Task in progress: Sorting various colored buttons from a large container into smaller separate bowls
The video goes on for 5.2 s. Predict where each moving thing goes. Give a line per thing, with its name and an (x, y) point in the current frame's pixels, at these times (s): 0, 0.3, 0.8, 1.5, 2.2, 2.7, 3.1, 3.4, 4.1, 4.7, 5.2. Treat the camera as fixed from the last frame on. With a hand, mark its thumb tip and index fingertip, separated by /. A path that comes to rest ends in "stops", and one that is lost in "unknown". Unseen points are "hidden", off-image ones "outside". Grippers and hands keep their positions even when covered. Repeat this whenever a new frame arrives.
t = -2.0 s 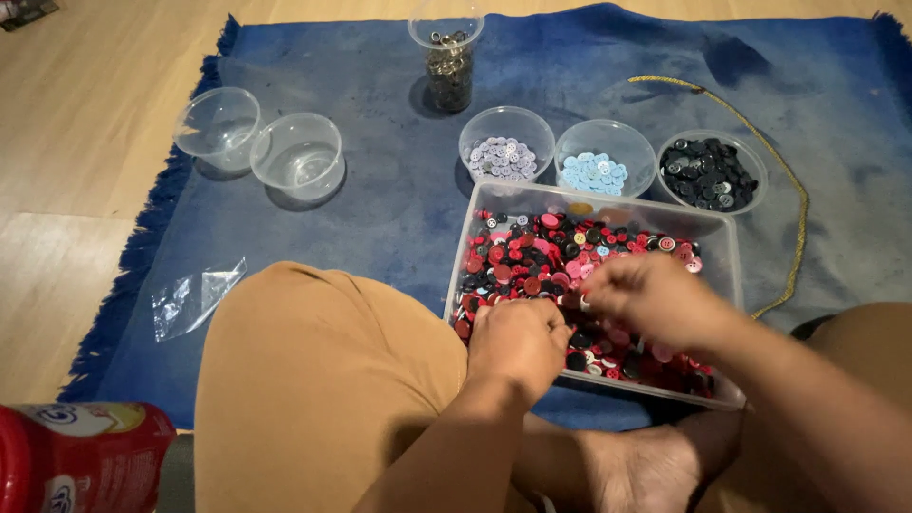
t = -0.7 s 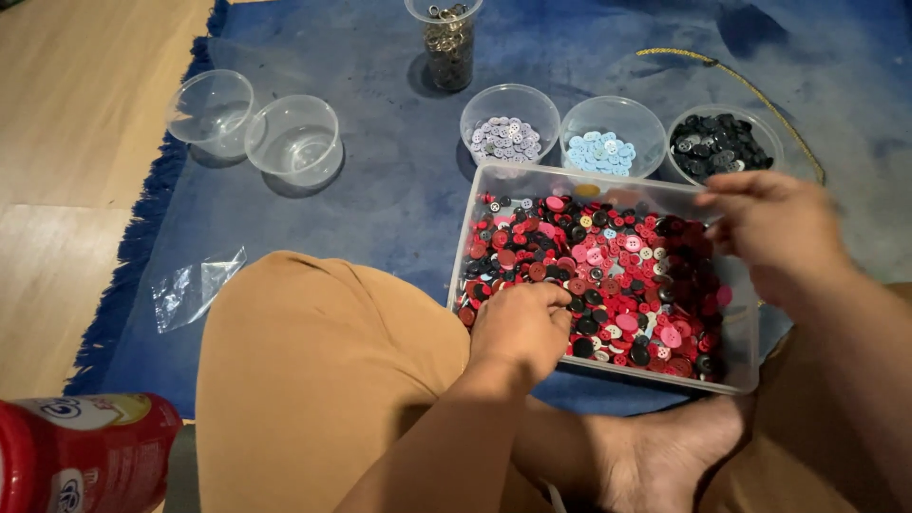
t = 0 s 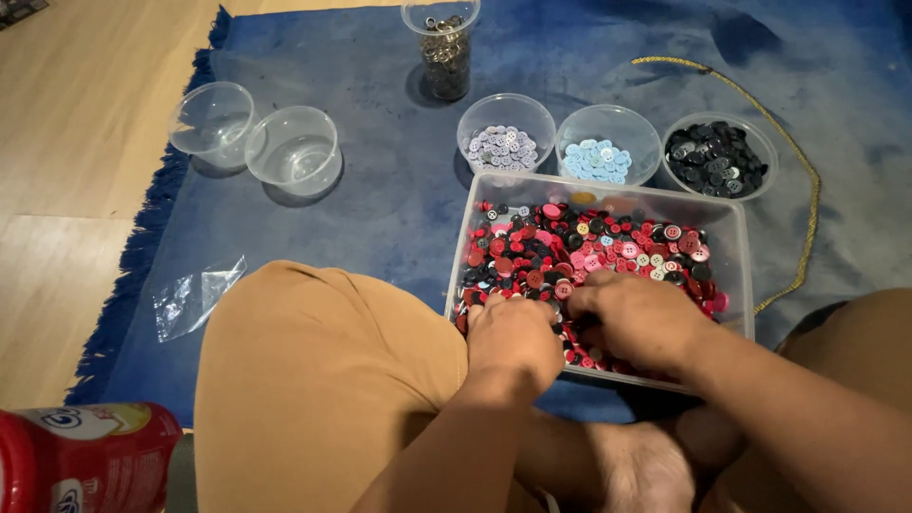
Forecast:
left hand: (549, 336)/(556, 326) (551, 328)/(566, 320) (564, 321)/(570, 306) (559, 317)/(560, 322) (571, 336)/(575, 337) (563, 333)/(559, 321) (550, 325)/(550, 316) (552, 322)/(559, 316) (555, 327)/(563, 323) (564, 337)/(570, 338) (564, 343)/(560, 334)
right hand: (593, 339)/(578, 321) (633, 290)/(621, 283) (597, 322)/(586, 326) (592, 326)/(583, 323) (661, 286)/(640, 265) (653, 270)/(639, 262) (629, 342)/(619, 327) (623, 325)/(622, 325) (606, 309)/(611, 301) (604, 352)/(600, 347) (626, 300)/(614, 297)

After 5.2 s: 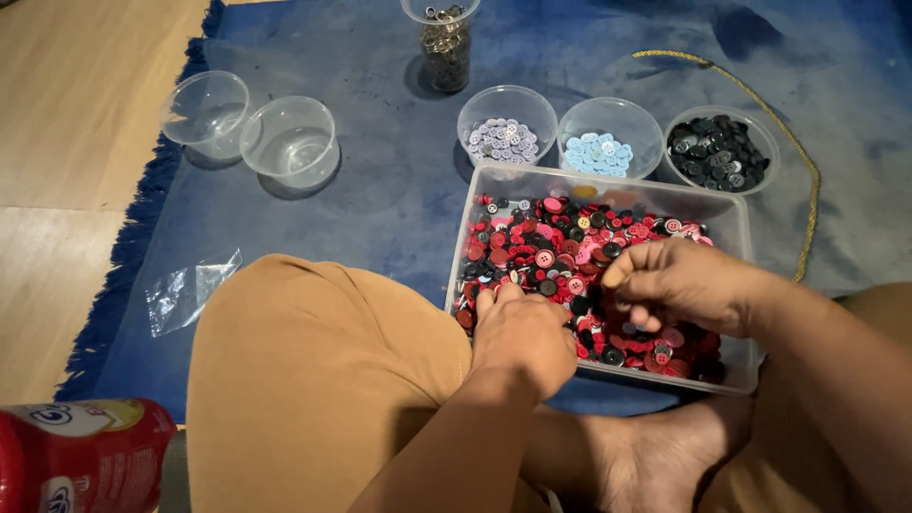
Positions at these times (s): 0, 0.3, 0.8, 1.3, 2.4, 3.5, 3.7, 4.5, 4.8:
black button: (606, 286) (637, 274) hidden hidden hidden hidden hidden hidden hidden
black button: hidden hidden hidden hidden (617, 295) (745, 138) hidden hidden hidden
left hand: (563, 336)/(559, 327) (562, 334)/(559, 323) (563, 335)/(563, 336) (581, 342)/(562, 344) (590, 308)/(594, 317) (589, 318)/(582, 326) (577, 250)/(590, 255) (565, 323)/(572, 337) (554, 317)/(553, 328)
right hand: (624, 293)/(613, 290) (659, 278)/(645, 272) (781, 168)/(769, 150) (651, 341)/(646, 332) (640, 299)/(623, 305) (758, 140)/(756, 135) (727, 180)/(724, 176) (612, 365)/(619, 354) (631, 347)/(623, 328)

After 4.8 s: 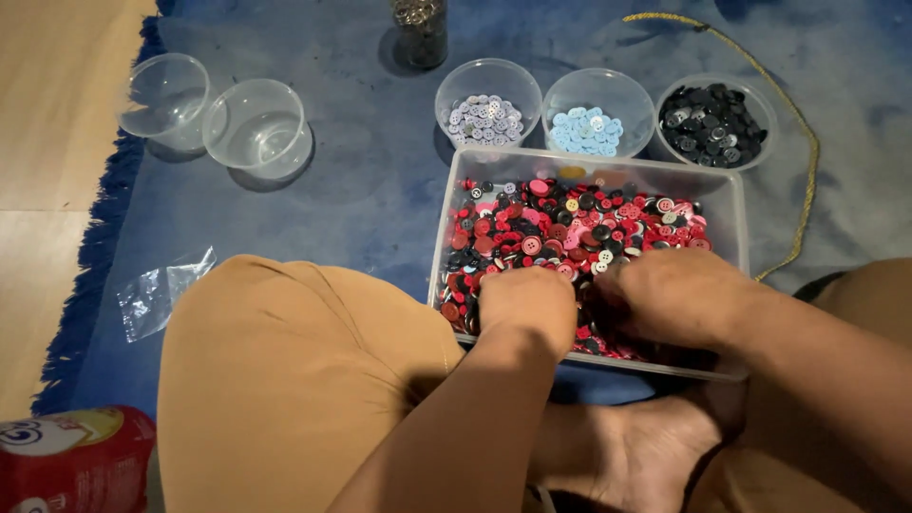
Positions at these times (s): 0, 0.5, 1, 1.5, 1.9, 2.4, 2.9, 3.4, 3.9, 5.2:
small bunch of black buttons: hidden hidden (613, 260) (627, 266) (606, 276) hidden hidden hidden (623, 272) (619, 283)
left hand: (548, 302)/(548, 312) (554, 293)/(562, 302) (566, 283)/(580, 280) (570, 285)/(582, 289) (577, 288)/(585, 294) (567, 307)/(569, 289) (535, 292)/(538, 289) (563, 287)/(564, 295) (547, 303)/(554, 310) (588, 302)/(579, 307)
right hand: (628, 329)/(620, 310) (587, 295)/(582, 287) (629, 259)/(617, 278) (635, 274)/(639, 261) (615, 284)/(599, 284) (601, 324)/(603, 315) (626, 290)/(626, 284) (598, 312)/(604, 302) (634, 271)/(641, 285) (648, 291)/(624, 293)

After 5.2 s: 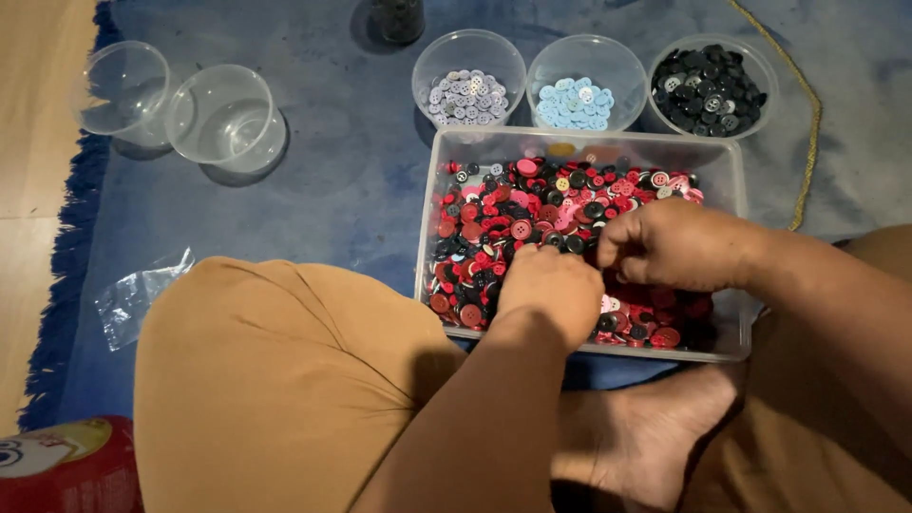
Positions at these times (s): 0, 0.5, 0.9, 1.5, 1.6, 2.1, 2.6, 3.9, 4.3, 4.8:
small bunch of black buttons: (610, 268) (612, 274) (614, 268) hidden hidden hidden hidden (687, 167) hidden hidden
left hand: (579, 289)/(570, 294) (561, 279)/(573, 290) (581, 277)/(587, 286) (565, 293)/(567, 300) (568, 292)/(570, 298) (567, 291)/(571, 299) (552, 286)/(565, 313) (540, 295)/(537, 304) (529, 309)/(527, 309) (521, 311)/(522, 308)
right hand: (639, 276)/(615, 279) (627, 281)/(633, 291) (625, 275)/(632, 282) (604, 295)/(605, 283) (592, 284)/(593, 270) (608, 282)/(610, 276) (591, 306)/(593, 301) (695, 159)/(690, 150) (790, 32)/(761, 40) (718, 121)/(710, 111)

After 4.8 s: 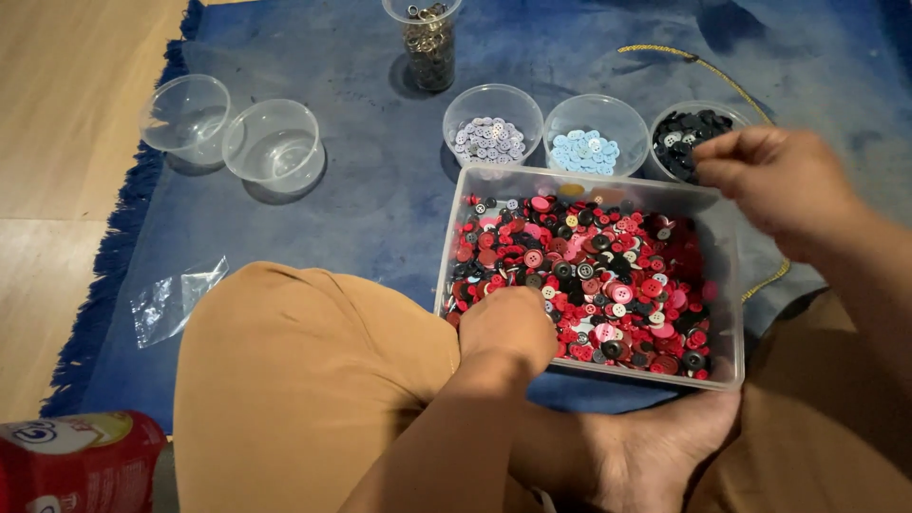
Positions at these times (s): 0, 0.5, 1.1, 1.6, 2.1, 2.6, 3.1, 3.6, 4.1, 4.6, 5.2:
left hand: (527, 328)/(528, 327) (533, 323)/(555, 302) (542, 329)/(533, 325) (541, 325)/(535, 325) (541, 323)/(536, 325) (548, 319)/(539, 323) (550, 319)/(542, 322) (549, 319)/(540, 323) (550, 324)/(537, 325) stops
right hand: (709, 169)/(701, 160) (619, 319)/(580, 272) (632, 245)/(626, 230) (646, 221)/(643, 227) (625, 265)/(629, 259) (629, 252)/(640, 260) (669, 228)/(672, 232) (651, 201)/(650, 192) (617, 313)/(595, 253) (608, 246)/(604, 237) (590, 289)/(586, 277)

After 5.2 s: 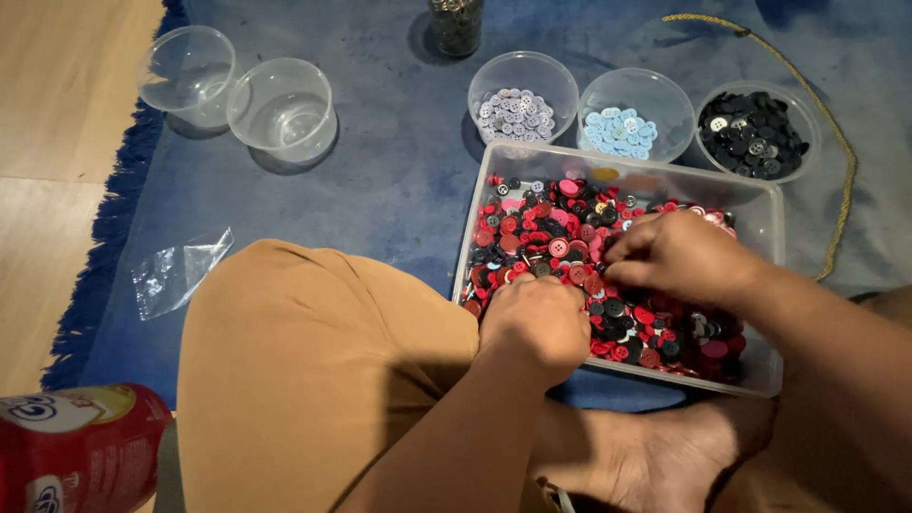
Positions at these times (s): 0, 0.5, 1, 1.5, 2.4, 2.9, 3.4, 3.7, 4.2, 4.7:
black button: hidden hidden hidden hidden hidden hidden (663, 211) (796, 121) hidden hidden
left hand: (578, 316)/(564, 315) (579, 314)/(567, 315) (571, 296)/(569, 300) (542, 299)/(557, 298) (574, 286)/(573, 295) (565, 273)/(575, 279) (561, 286)/(571, 277) (547, 290)/(553, 285) (540, 303)/(548, 301) (543, 301)/(548, 309)
right hand: (621, 277)/(615, 264) (700, 206)/(700, 206) (776, 120)/(777, 111) (649, 268)/(622, 260) (635, 270)/(631, 260) (603, 297)/(600, 289) (678, 206)/(674, 203) (815, 133)/(810, 114) (658, 287)/(643, 276) (658, 273)/(646, 271)

